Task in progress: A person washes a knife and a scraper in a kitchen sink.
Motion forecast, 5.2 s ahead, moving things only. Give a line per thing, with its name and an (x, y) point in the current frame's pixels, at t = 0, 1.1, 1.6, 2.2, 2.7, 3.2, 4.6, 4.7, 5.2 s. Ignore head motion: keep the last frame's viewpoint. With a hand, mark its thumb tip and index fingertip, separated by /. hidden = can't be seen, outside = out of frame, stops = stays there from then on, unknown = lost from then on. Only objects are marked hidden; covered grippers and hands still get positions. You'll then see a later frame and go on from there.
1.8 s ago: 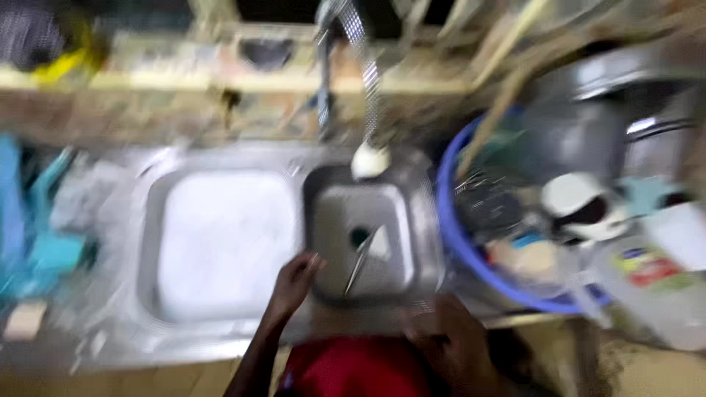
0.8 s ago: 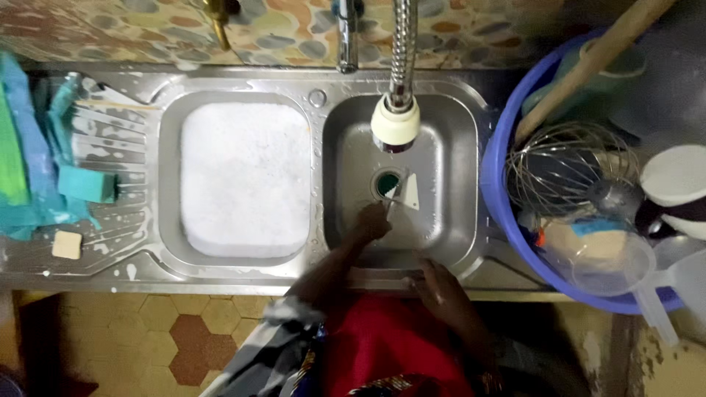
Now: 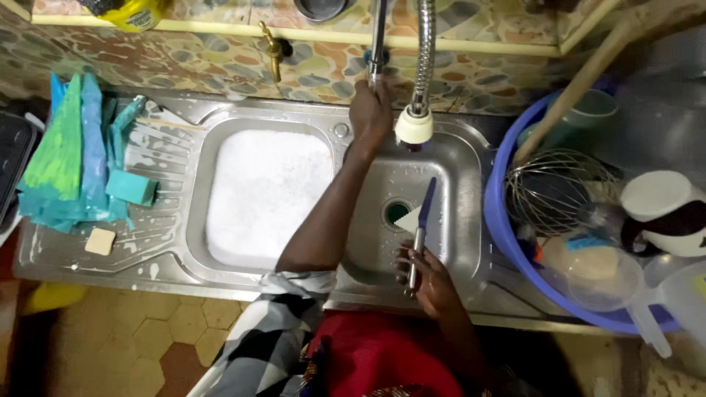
metal table knife: (421, 229) (405, 227) (397, 239) (404, 225) (396, 227) (404, 226) (392, 213) (396, 212) (381, 200)
left hand: (380, 81)/(372, 87) (398, 142)/(402, 145) (407, 191)/(418, 205) (395, 222)/(402, 198) (398, 205)/(397, 188) (409, 238)/(404, 208) (371, 222)/(373, 215) (376, 225)/(377, 219) (373, 217)/(379, 222)
right hand: (411, 252)/(403, 245) (396, 256)/(386, 248) (395, 238)/(387, 237) (402, 244)/(397, 243) (394, 249)/(388, 244) (408, 238)/(411, 224) (421, 204)/(438, 197) (419, 198)/(417, 195) (381, 191)/(378, 188)

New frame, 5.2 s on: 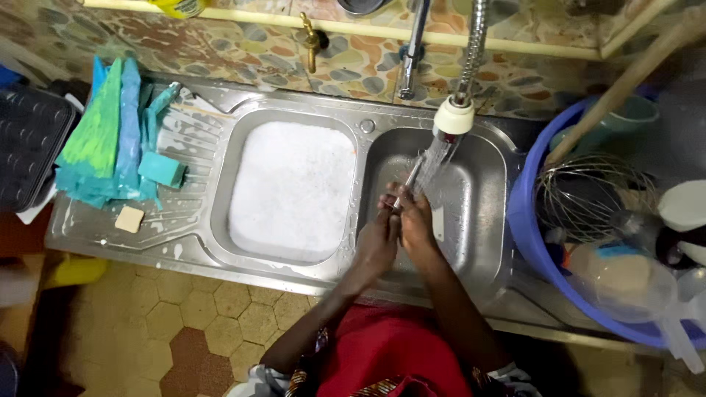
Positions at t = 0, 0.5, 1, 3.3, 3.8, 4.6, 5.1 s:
metal table knife: (402, 196) (412, 210) (406, 208) (435, 183) (430, 183) (434, 190) (429, 186)
left hand: (394, 212)/(398, 218) (393, 229)/(399, 247) (393, 225)/(395, 243) (413, 208)/(418, 206) (408, 211)/(411, 212) (429, 209)/(422, 213) (421, 195)/(435, 205)
right hand: (403, 186)/(399, 184) (442, 165)/(433, 166) (419, 173)/(419, 182) unknown

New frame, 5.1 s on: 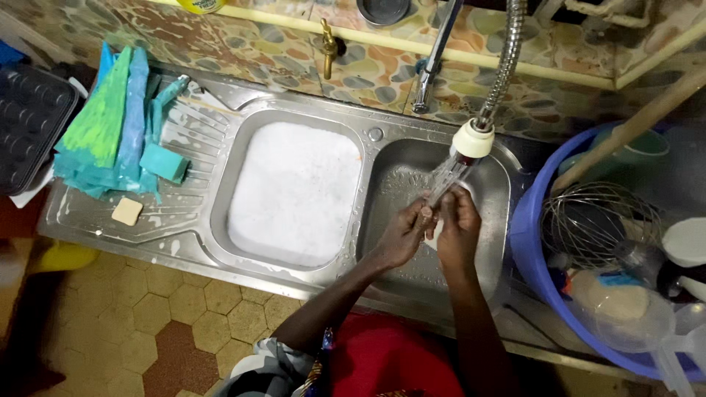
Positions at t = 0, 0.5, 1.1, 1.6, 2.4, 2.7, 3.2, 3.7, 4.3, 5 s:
metal table knife: (436, 198) (442, 195) (428, 212) (413, 224) (410, 220) (400, 217) (403, 221) (413, 224) (424, 232) (420, 211)
left hand: (427, 207)/(440, 217) (453, 193)/(460, 181) (423, 205)/(426, 200) (407, 232)/(413, 216) (385, 238)/(382, 232) (372, 243)/(367, 231) (393, 248)/(392, 238) (404, 248)/(402, 242) (415, 257)/(415, 248) (415, 218)/(418, 212)
right hand: (448, 196)/(439, 189) (443, 205)/(429, 197) (444, 196)/(463, 188) (431, 188)/(450, 176) (472, 184)/(454, 176) (461, 181)/(435, 172) (407, 195)/(400, 190) (429, 196)/(427, 185) (457, 176)/(449, 188) (438, 190)/(426, 190)

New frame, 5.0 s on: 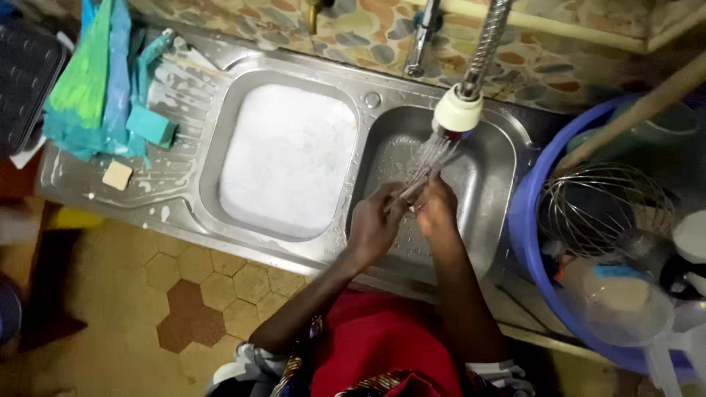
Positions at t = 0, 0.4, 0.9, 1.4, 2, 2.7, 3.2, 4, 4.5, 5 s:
metal table knife: (410, 190) (425, 179) (419, 182) (416, 177) (414, 175) (411, 174) (421, 188) (415, 194) (405, 211) (402, 210)
left hand: (401, 198)/(405, 191) (439, 167)/(423, 172) (442, 172)/(422, 159) (440, 175)/(434, 172) (420, 167)/(439, 169) (409, 178)/(418, 160) (431, 192)/(434, 192) (422, 202)/(423, 181) (410, 196)/(402, 218) (405, 193)/(400, 212)
right hand: (433, 167)/(420, 166) (434, 176)/(427, 174) (434, 165)/(428, 166) (415, 175)/(401, 167) (435, 175)/(432, 167) (428, 191)/(412, 204) (487, 193)/(483, 168) (505, 191)/(481, 164) (465, 186)/(452, 170) (473, 187)/(461, 171)

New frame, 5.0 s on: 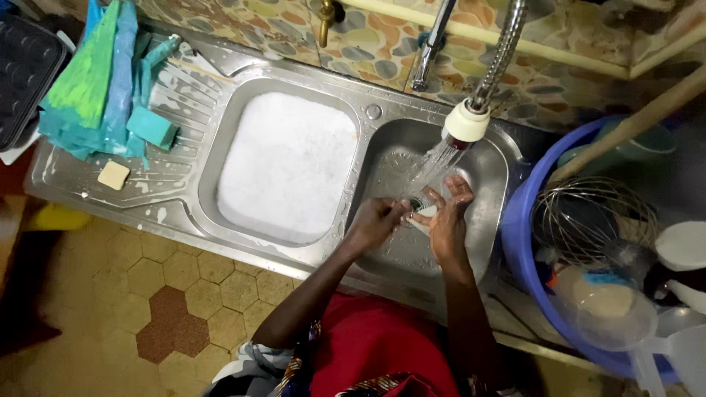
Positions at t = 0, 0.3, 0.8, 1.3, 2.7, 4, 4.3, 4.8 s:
metal table knife: (402, 216) (401, 223) (391, 209) (406, 197) (399, 216) (371, 193) (358, 203) (377, 195)
left hand: (405, 200)/(399, 218) (397, 207)/(404, 221) (348, 199)/(391, 205) (397, 221)/(397, 213) (374, 206)/(373, 205) (346, 194)/(344, 196) (340, 204)/(335, 212) (394, 189)/(383, 194)
right hand: (471, 195)/(459, 180) (500, 194)/(468, 170) (459, 207)/(419, 191) (458, 200)/(438, 186) (443, 194)/(434, 219) (468, 182)/(472, 207) (462, 185)/(465, 208) (447, 190)/(447, 213)

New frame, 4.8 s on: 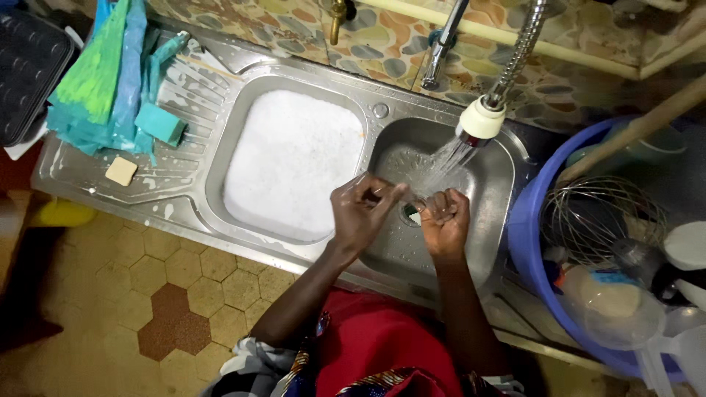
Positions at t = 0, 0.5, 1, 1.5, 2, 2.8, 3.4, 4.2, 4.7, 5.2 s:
metal table knife: (386, 194) (416, 190) (418, 191) (419, 203) (408, 206) (410, 196) (381, 194) (392, 200) (425, 197) (434, 202)
left hand: (404, 189)/(394, 194) (438, 174)/(432, 170) (426, 169)/(435, 156) (415, 211)/(421, 205) (377, 227)/(396, 208) (384, 215)/(395, 195) (356, 214)/(353, 193) (362, 208)/(365, 191) (414, 192)/(415, 165) (448, 183)/(453, 180)
right hand: (455, 191)/(455, 213) (440, 198)/(445, 217) (442, 199)/(445, 219) (488, 186)/(489, 211) (522, 180)/(516, 205) (460, 173)/(500, 164) (438, 173)/(458, 158) (454, 195)/(465, 178) (464, 221)/(459, 213) (430, 219)/(415, 219)

